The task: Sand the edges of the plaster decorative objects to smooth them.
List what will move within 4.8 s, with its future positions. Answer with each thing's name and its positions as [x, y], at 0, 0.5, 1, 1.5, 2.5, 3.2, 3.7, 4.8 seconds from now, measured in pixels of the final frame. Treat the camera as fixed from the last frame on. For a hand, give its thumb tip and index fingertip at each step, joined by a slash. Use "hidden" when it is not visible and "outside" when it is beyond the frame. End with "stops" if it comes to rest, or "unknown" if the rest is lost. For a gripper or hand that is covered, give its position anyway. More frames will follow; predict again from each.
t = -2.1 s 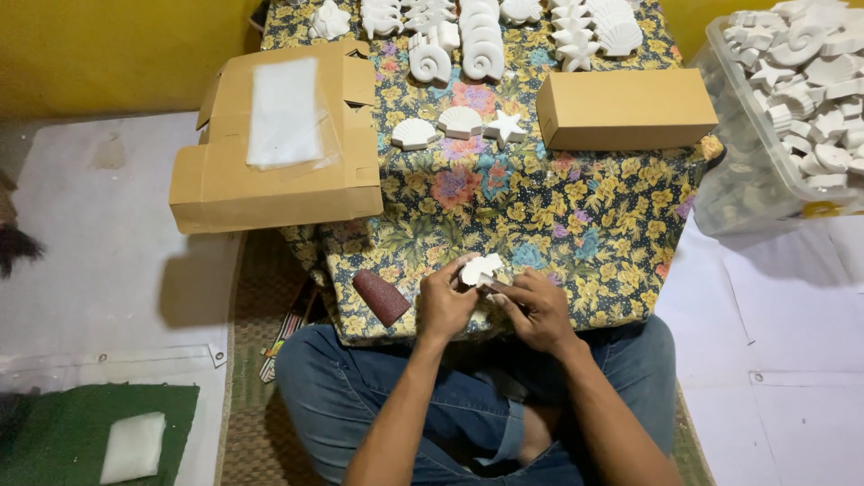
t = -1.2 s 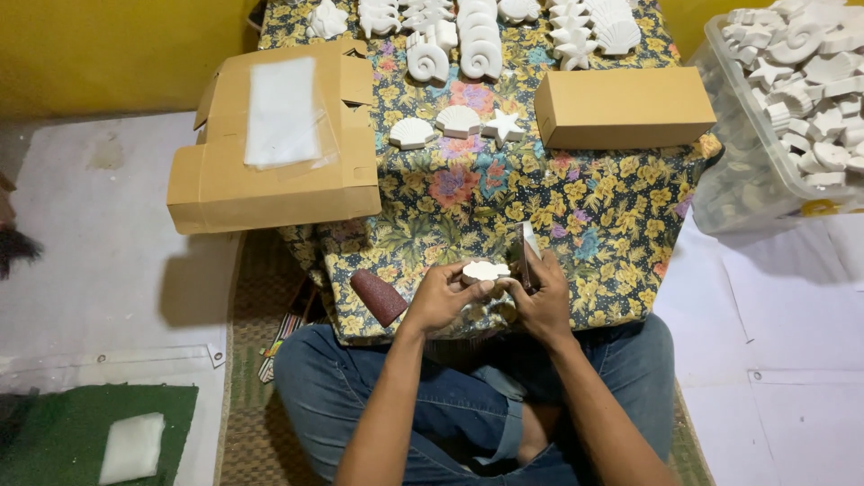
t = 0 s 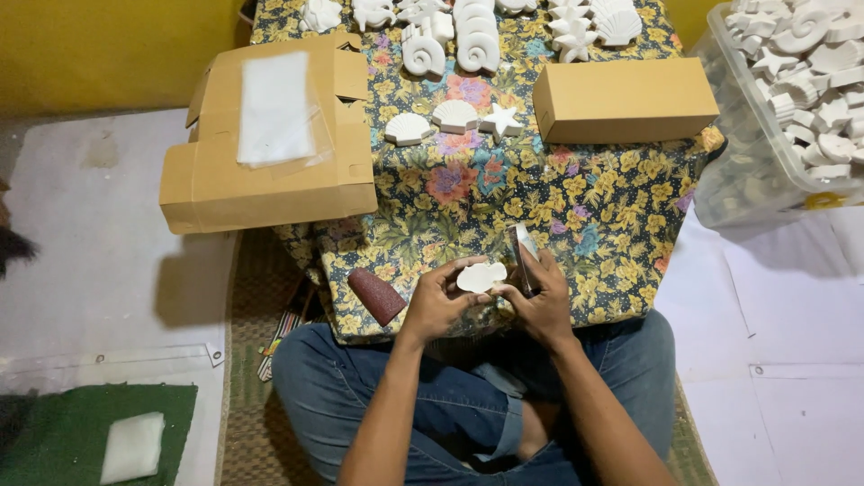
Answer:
folded piece of sandpaper: [522, 257] [528, 252] [524, 264] [501, 269] [495, 271] [496, 272] [492, 267] [490, 266]
left hand: [488, 300]/[483, 257] [492, 301]/[486, 263] [485, 289]/[470, 259] [483, 288]/[471, 251] [483, 298]/[473, 260] [480, 295]/[469, 254] [486, 292]/[472, 254] [476, 288]/[465, 246]
right hand: [496, 285]/[519, 239] [504, 271]/[523, 235] [516, 274]/[517, 252] [501, 278]/[493, 259] [496, 280]/[489, 273] [502, 276]/[491, 266] [495, 276]/[486, 264] [494, 277]/[483, 267]

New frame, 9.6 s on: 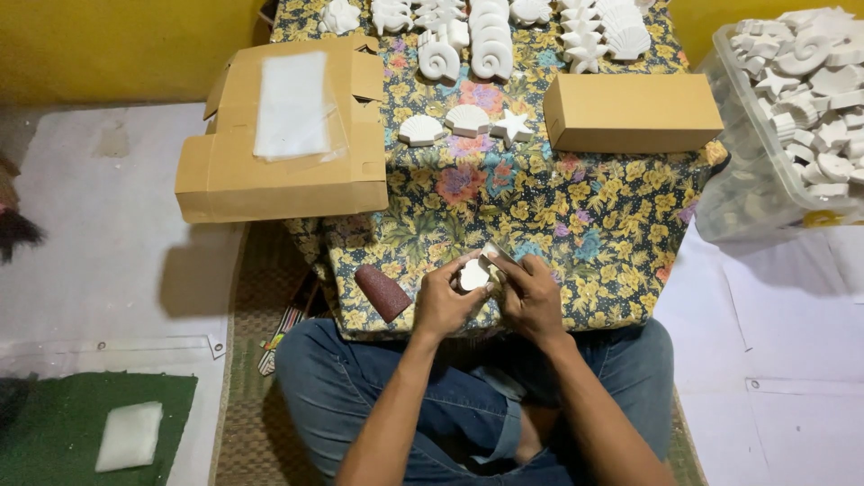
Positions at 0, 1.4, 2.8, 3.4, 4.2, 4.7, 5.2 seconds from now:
folded piece of sandpaper: [498, 263] [496, 273] [492, 279] [531, 259] [492, 296] [490, 290] [531, 279]
right hand: [501, 271]/[494, 264] [502, 282]/[496, 272] [499, 288]/[491, 283] [522, 269]/[535, 234] [480, 304]/[495, 292] [480, 297]/[483, 276] [516, 286]/[522, 284]

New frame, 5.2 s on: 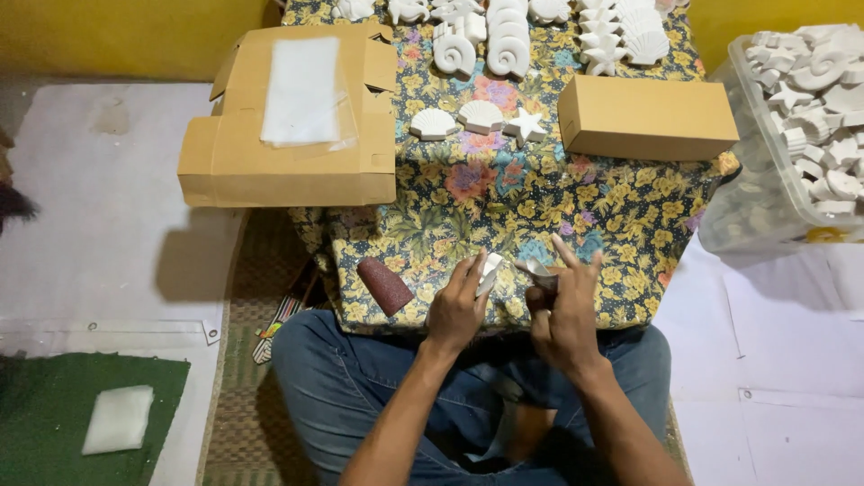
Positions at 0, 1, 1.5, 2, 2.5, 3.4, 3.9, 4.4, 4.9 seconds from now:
white plaster shell ornament: [487, 273] [478, 266] [470, 262] [465, 261] [459, 264] [459, 253] [445, 245] [444, 245] [456, 258]
folded piece of sandpaper: [543, 279] [507, 287] [535, 282] [493, 290] [497, 282] [482, 279] [532, 288] [528, 273] [530, 275]
left hand: [486, 286]/[484, 250] [489, 284]/[473, 249] [478, 272]/[480, 256] [471, 259]/[476, 265] [474, 250]/[477, 278] [454, 249]/[457, 273] [409, 233]/[467, 247] [402, 234]/[466, 249] [482, 284]/[452, 238]
right hand: [527, 286]/[534, 284] [497, 300]/[492, 289] [519, 294]/[510, 289] [480, 303]/[477, 290] [486, 297]/[479, 282] [473, 293]/[475, 286] [521, 286]/[510, 271] [513, 282]/[521, 253] [516, 282]/[519, 264]

